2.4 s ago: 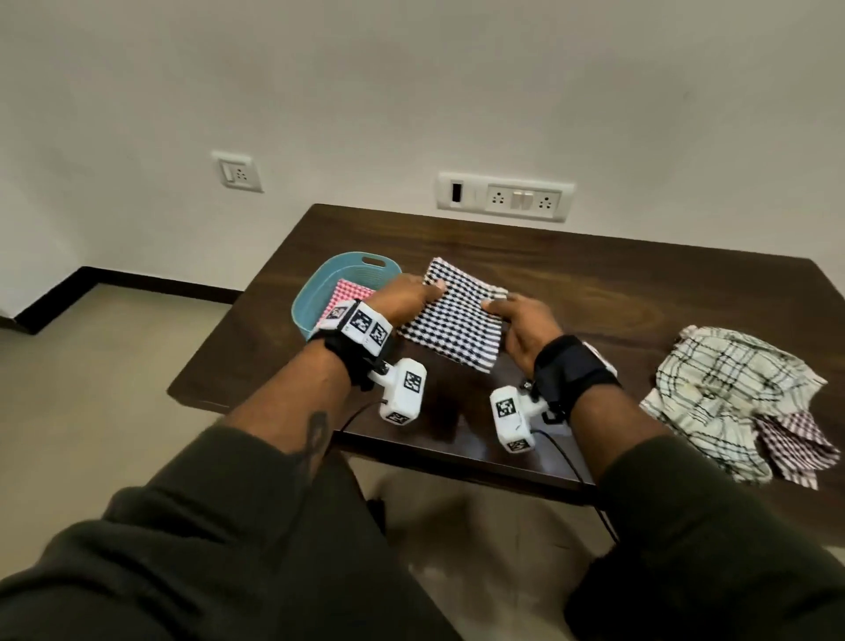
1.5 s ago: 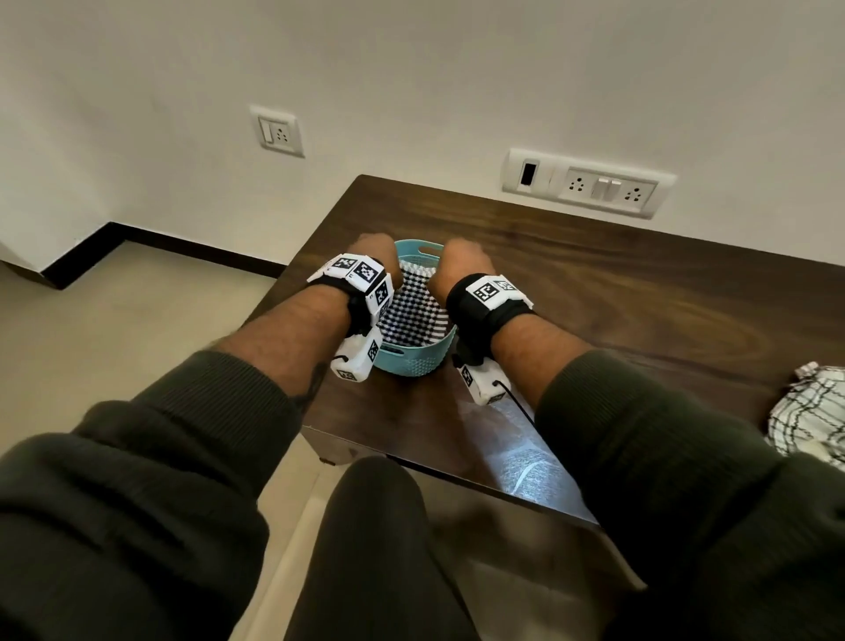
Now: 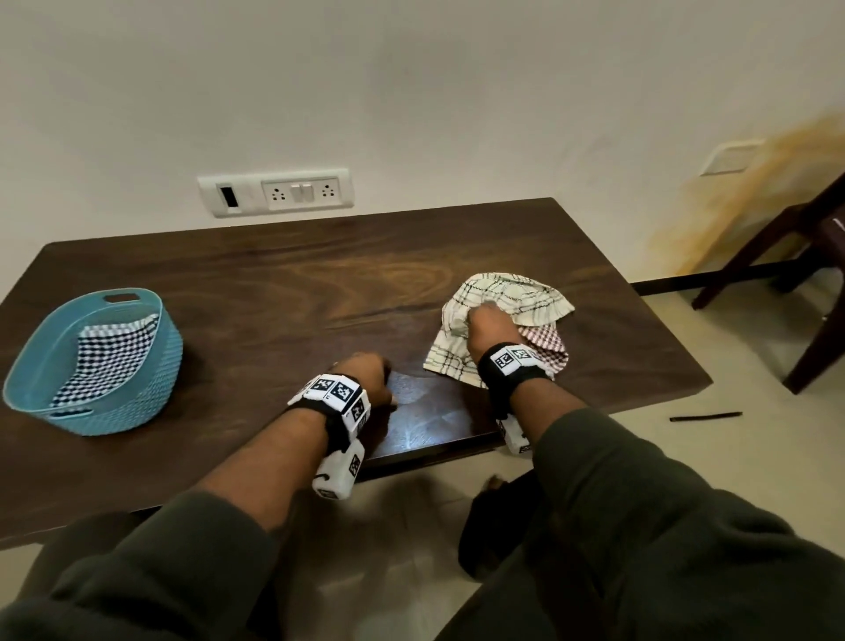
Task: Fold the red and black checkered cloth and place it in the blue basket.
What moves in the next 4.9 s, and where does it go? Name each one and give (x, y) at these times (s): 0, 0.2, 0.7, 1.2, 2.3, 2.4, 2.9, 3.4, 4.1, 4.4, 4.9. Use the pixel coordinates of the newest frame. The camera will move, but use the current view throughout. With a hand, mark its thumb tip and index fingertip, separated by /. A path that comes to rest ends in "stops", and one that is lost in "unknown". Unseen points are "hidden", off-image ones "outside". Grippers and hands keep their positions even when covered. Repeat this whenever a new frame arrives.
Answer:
dark red checkered cloth: (545, 345) (524, 343) (474, 340) (409, 218) (290, 363) (284, 369) (252, 370) (269, 382) (258, 311) (241, 123) (242, 234)
beige plaid cloth: (499, 315) (470, 315) (390, 323) (465, 355) (494, 331) stops
left hand: (397, 401)/(385, 378) (411, 346)/(393, 282) (363, 286)/(344, 291) (471, 329)/(461, 309) (288, 346)/(294, 337) (275, 344)/(286, 326) (279, 279)/(263, 264) (272, 274)/(259, 235) (150, 189)/(146, 195) outside (131, 210)/(143, 210)
right hand: (482, 323)/(475, 322) (414, 317)/(401, 312) (493, 338)/(502, 326) (439, 214)/(442, 209) (314, 357)/(295, 320) (305, 349)/(299, 330) (290, 268)/(280, 237) (297, 257)/(304, 266) (375, 200)/(375, 208) outside (378, 209)/(367, 203)

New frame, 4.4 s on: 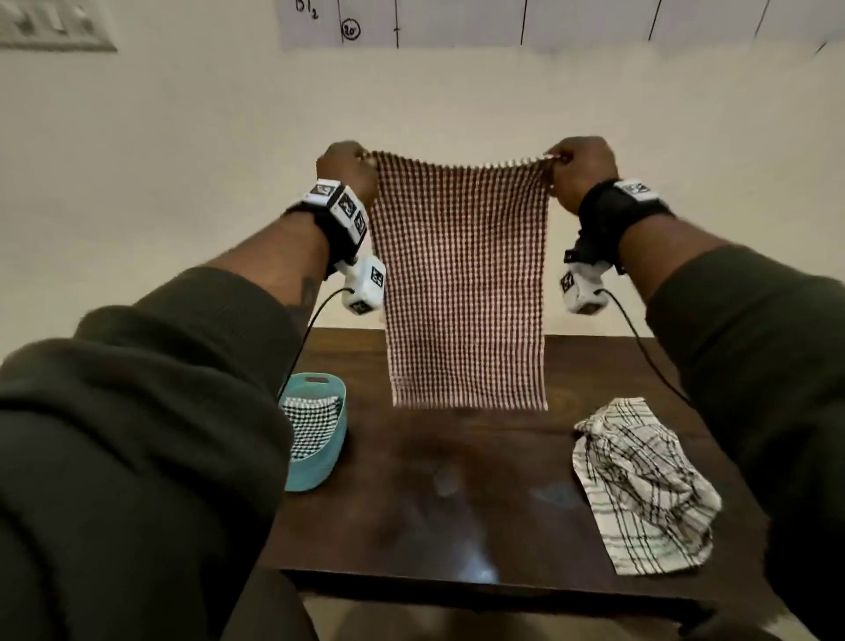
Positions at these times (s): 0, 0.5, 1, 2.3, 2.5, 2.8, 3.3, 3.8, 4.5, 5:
dark red checkered cloth: (463, 284) (461, 354) (458, 499) (467, 485) (463, 489) (464, 485) (465, 486) (466, 492) (466, 521) (463, 520)
left hand: (369, 159)/(367, 169) (375, 332)/(377, 331) (361, 543)/(362, 545) (411, 415)/(406, 397) (459, 461)/(458, 430) (431, 460)/(413, 427) (421, 493)/(406, 457) (434, 538)/(415, 493) (391, 587)/(398, 560) (391, 496)/(378, 496)
right hand: (551, 169)/(543, 169) (552, 352)/(541, 346) (555, 544)/(553, 541) (525, 434)/(527, 414) (456, 462)/(464, 434) (494, 464)/(524, 435) (498, 505)/(527, 469) (488, 547)/(516, 504) (537, 586)/(530, 563) (538, 512)/(536, 502)

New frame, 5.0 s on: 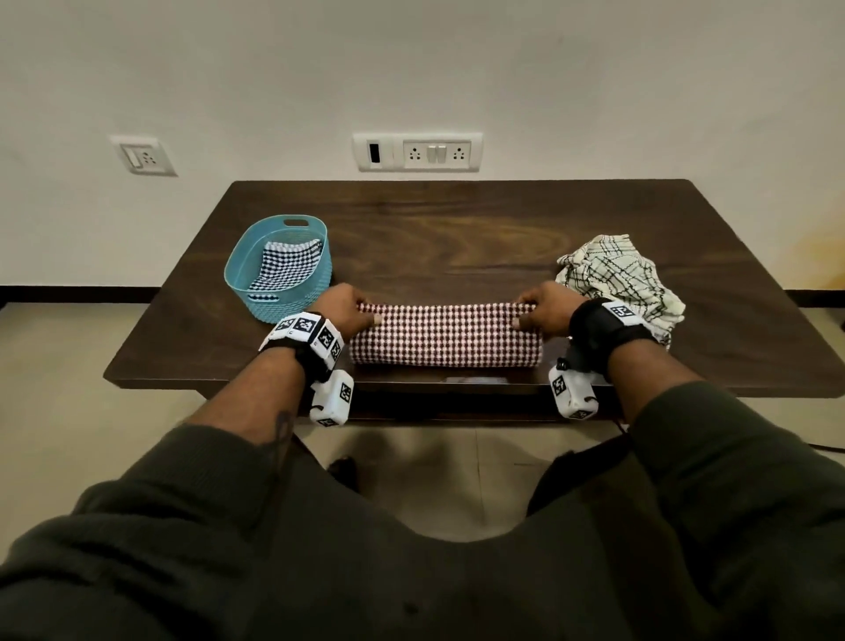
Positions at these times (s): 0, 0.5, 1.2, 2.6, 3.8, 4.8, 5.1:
dark red checkered cloth: (446, 334) (448, 334) (441, 330) (456, 326) (444, 316) stops
left hand: (378, 317)/(366, 319) (375, 309)/(358, 312) (432, 342)/(431, 312) (406, 396)/(436, 340) (414, 302)/(401, 303) (439, 328)/(427, 294) (436, 314)/(413, 285)
right hand: (515, 324)/(515, 318) (523, 321)/(531, 317) (434, 344)/(445, 317) (491, 407)/(464, 345) (466, 296)/(475, 302) (443, 326)/(451, 290) (459, 317)/(482, 290)

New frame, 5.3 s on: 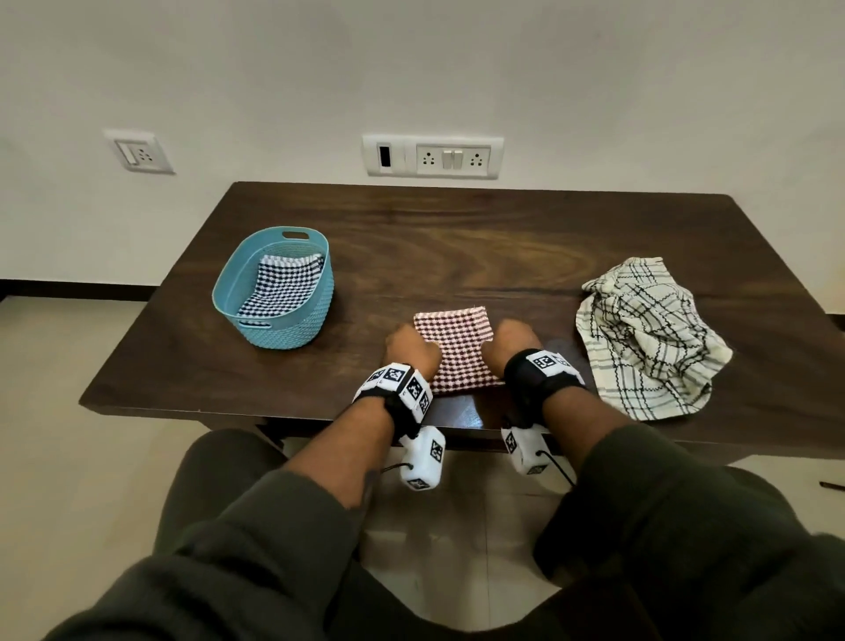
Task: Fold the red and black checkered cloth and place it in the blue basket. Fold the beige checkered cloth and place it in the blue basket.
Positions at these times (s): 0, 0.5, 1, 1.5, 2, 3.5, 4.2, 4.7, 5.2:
dark red checkered cloth: (457, 348) (444, 340) (272, 260) (280, 275) (289, 284) (279, 277) stops
beige plaid cloth: (650, 336) (650, 336) (650, 336) (650, 336) (650, 336) (563, 328) (522, 310) (518, 302) (514, 287)
left hand: (430, 344)/(416, 339) (436, 317)/(437, 319) (246, 242)/(245, 249) (252, 256)/(238, 253) (279, 283)/(277, 260) (487, 400)/(474, 334) (495, 385)/(482, 373) (444, 341)/(429, 347) (441, 290)/(455, 290)
right hand: (492, 342)/(500, 341) (459, 316)/(453, 334) (301, 233)/(302, 225) (302, 241)/(304, 240) (303, 242)/(298, 240) (590, 328)/(587, 306) (521, 402)/(511, 366) (534, 359)/(535, 364) (476, 313)/(489, 301)

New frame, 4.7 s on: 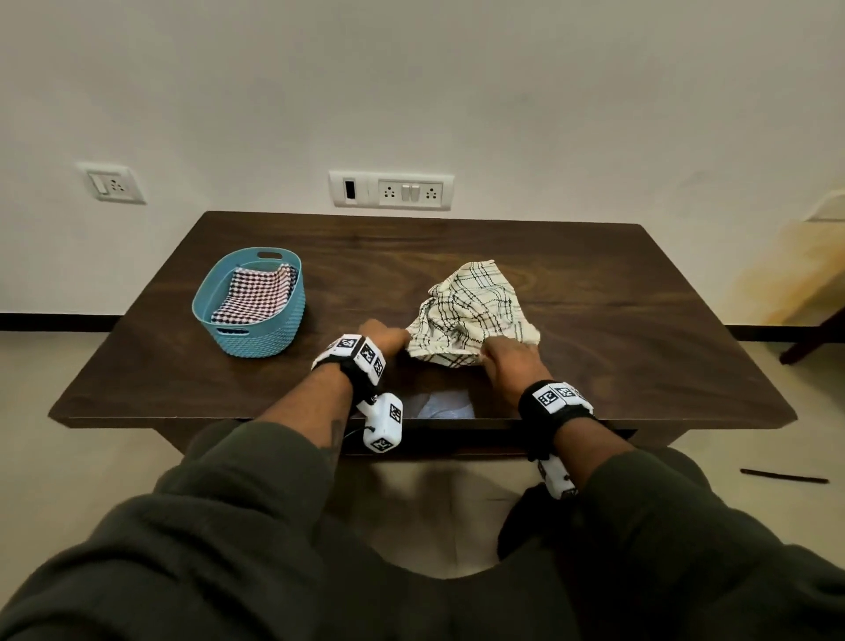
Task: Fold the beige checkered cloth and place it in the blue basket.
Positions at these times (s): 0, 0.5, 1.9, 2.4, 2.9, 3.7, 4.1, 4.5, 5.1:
beige plaid cloth: (473, 315) (468, 300) (443, 84) (435, 274) (431, 356) (431, 358) (430, 360) (430, 354) (428, 353)
left hand: (407, 342)/(394, 350) (403, 292)/(415, 294) outside (333, 289)/(327, 292) (292, 395)/(284, 390) (337, 293)/(337, 292) (333, 288)/(332, 289) (401, 305)/(403, 288) (382, 326)/(359, 300)
right hand: (485, 354)/(485, 358) (433, 311)/(443, 301) outside (547, 300)/(532, 293) (567, 385)/(564, 384) (519, 298)/(516, 300) (528, 300)/(518, 303) (445, 313)/(447, 288) (481, 320)/(512, 300)

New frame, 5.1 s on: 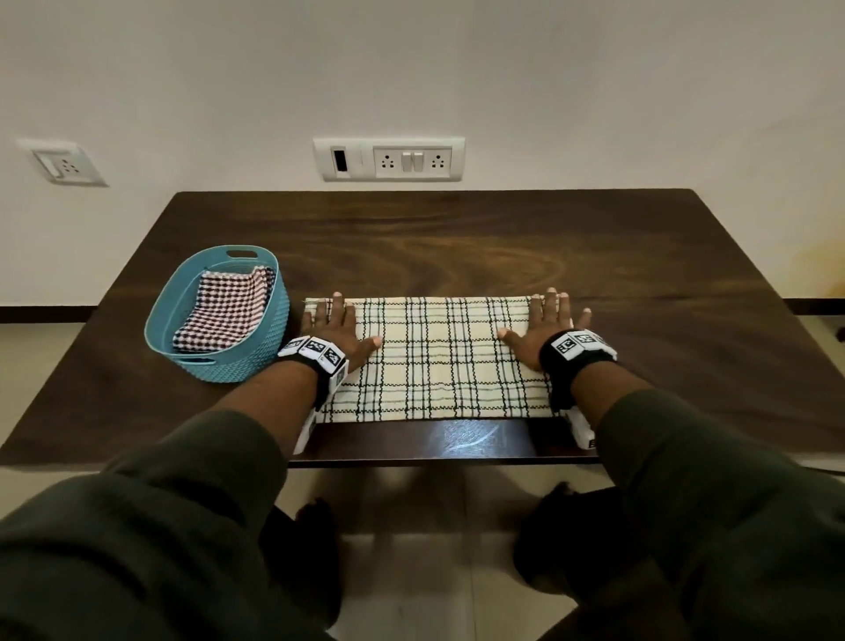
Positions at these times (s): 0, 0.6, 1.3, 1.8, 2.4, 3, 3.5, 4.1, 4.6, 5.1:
beige plaid cloth: (436, 358) (429, 358) (430, 366) (431, 361) (424, 327) (427, 338) (428, 360) (419, 422) (433, 385) (436, 375)
left hand: (379, 337)/(353, 303) (367, 374)/(345, 335) (352, 408)/(328, 368) (333, 370)/(336, 353) (407, 389)/(403, 391) (383, 430)/(374, 414) (364, 458)/(375, 451) (343, 477)/(351, 464) (377, 319)/(378, 320) (383, 313)/(382, 316)
right hand: (499, 328)/(536, 298) (506, 362)/(542, 331) (507, 404)/(543, 370) (461, 372)/(486, 359) (431, 297)/(445, 276) (450, 451)/(470, 429) (498, 454)/(489, 448) (515, 464)/(503, 456) (496, 320)/(495, 319) (498, 317)/(487, 318)

